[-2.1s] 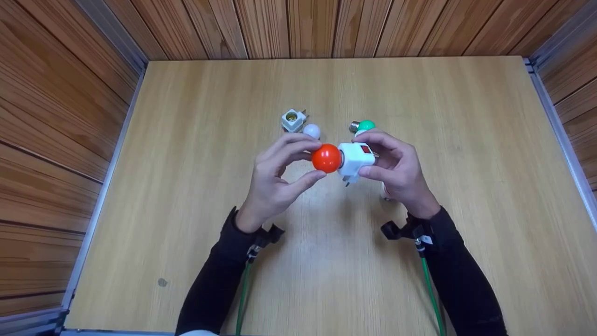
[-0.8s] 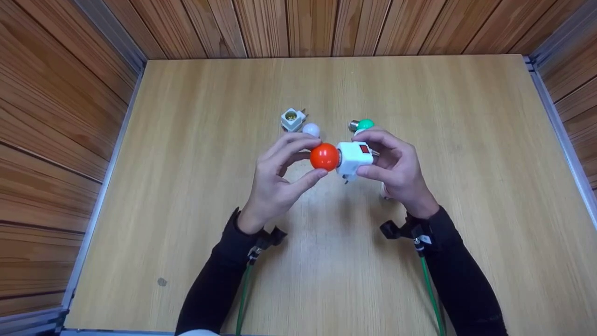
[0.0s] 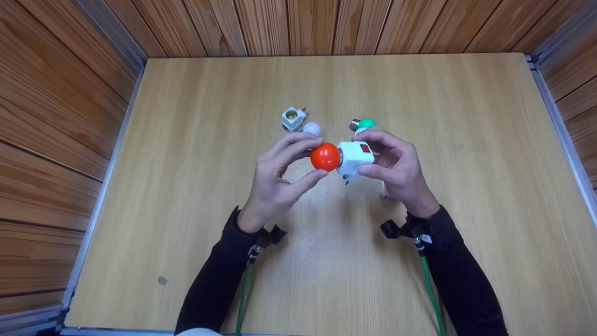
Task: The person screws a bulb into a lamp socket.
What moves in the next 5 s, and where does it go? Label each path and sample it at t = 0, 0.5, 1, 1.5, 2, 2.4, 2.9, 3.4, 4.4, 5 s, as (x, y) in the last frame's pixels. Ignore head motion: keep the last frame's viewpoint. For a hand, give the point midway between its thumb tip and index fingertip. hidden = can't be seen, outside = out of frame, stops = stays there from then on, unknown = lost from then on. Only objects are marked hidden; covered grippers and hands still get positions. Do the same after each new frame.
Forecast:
white socket with red switch: (355, 158) (355, 160) (355, 162) (354, 160) (354, 158) (353, 159) (353, 161) (355, 159) (352, 160) (349, 175)
right hand: (360, 153) (361, 154) (360, 154) (359, 153) (358, 154) (357, 154) (358, 156) (361, 153) (357, 157) (355, 166)

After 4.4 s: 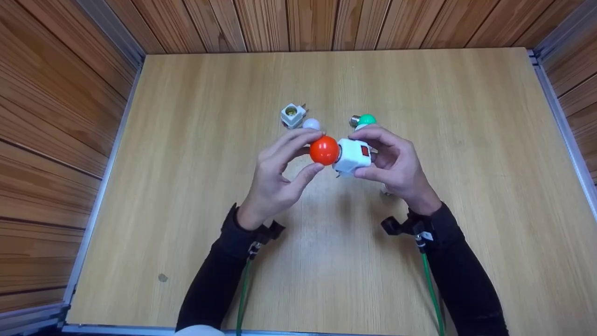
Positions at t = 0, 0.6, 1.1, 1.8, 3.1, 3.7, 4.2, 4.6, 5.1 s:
orange-red bulb: (325, 150) (330, 157) (336, 163) (345, 156) (367, 172) (371, 174) stops
white socket with red switch: (353, 157) (349, 172) (347, 184) (343, 174) (363, 182) stops
left hand: (328, 151) (335, 157) (333, 155) (319, 143) (320, 146) (319, 147) (319, 146) (319, 146) (313, 135)
right hand: (357, 154) (355, 163) (348, 174) (348, 166) (374, 176) (376, 178) (374, 178) (384, 166) (386, 144)

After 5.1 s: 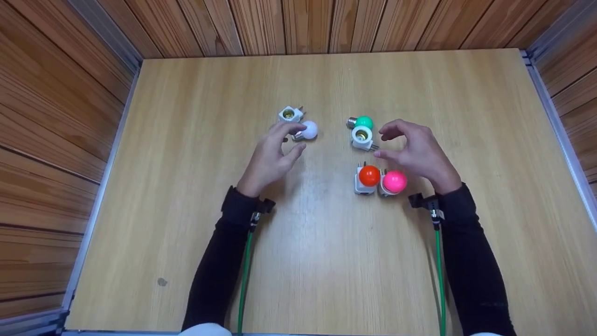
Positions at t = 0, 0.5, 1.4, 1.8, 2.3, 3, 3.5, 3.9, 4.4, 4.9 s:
round white plug-in socket: (362, 138) (362, 138) (363, 139) (368, 141) (391, 127) (389, 130) (386, 129) (382, 133) (377, 136) (372, 138)
left hand: (310, 137) (314, 130) (317, 133) (319, 134) (320, 125) (306, 123) (305, 124) (308, 125) (314, 133) (315, 133)
right hand: (383, 146) (377, 140) (367, 141) (373, 142) (396, 128) (392, 127) (387, 128) (386, 134) (384, 138) (376, 139)

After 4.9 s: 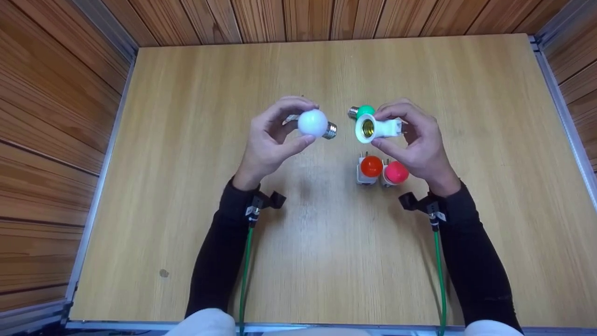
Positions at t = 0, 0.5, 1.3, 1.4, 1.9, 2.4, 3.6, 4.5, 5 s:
white bulb: (314, 124) (321, 128) (330, 133) (331, 134) (331, 134) (331, 135) (330, 141) (332, 138) (333, 135)
round white plug-in socket: (376, 129) (368, 133) stops
left hand: (316, 123) (324, 128) (336, 135) (336, 136) (336, 137) (337, 138) (339, 145) (339, 140) (341, 138)
right hand: (379, 129) (372, 133) (365, 136) (365, 136) (364, 136) (365, 136) (363, 140) (365, 137) (366, 135)

